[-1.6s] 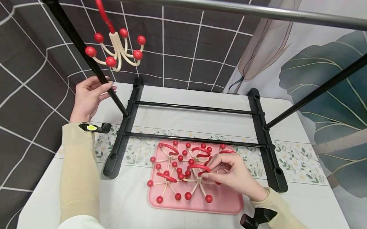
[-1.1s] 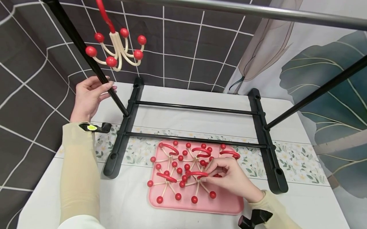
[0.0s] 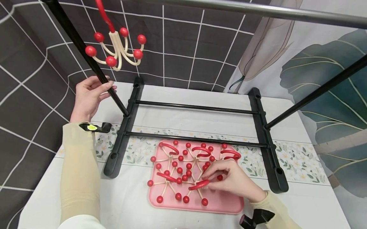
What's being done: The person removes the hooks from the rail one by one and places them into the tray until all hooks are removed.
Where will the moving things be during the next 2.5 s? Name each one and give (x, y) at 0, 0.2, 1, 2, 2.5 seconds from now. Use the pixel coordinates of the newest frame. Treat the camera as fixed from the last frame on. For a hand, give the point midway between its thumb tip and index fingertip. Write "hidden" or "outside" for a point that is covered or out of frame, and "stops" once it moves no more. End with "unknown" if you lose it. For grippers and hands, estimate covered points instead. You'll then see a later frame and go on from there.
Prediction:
right hand: (206, 184) (207, 186) (207, 189) (230, 113) unknown

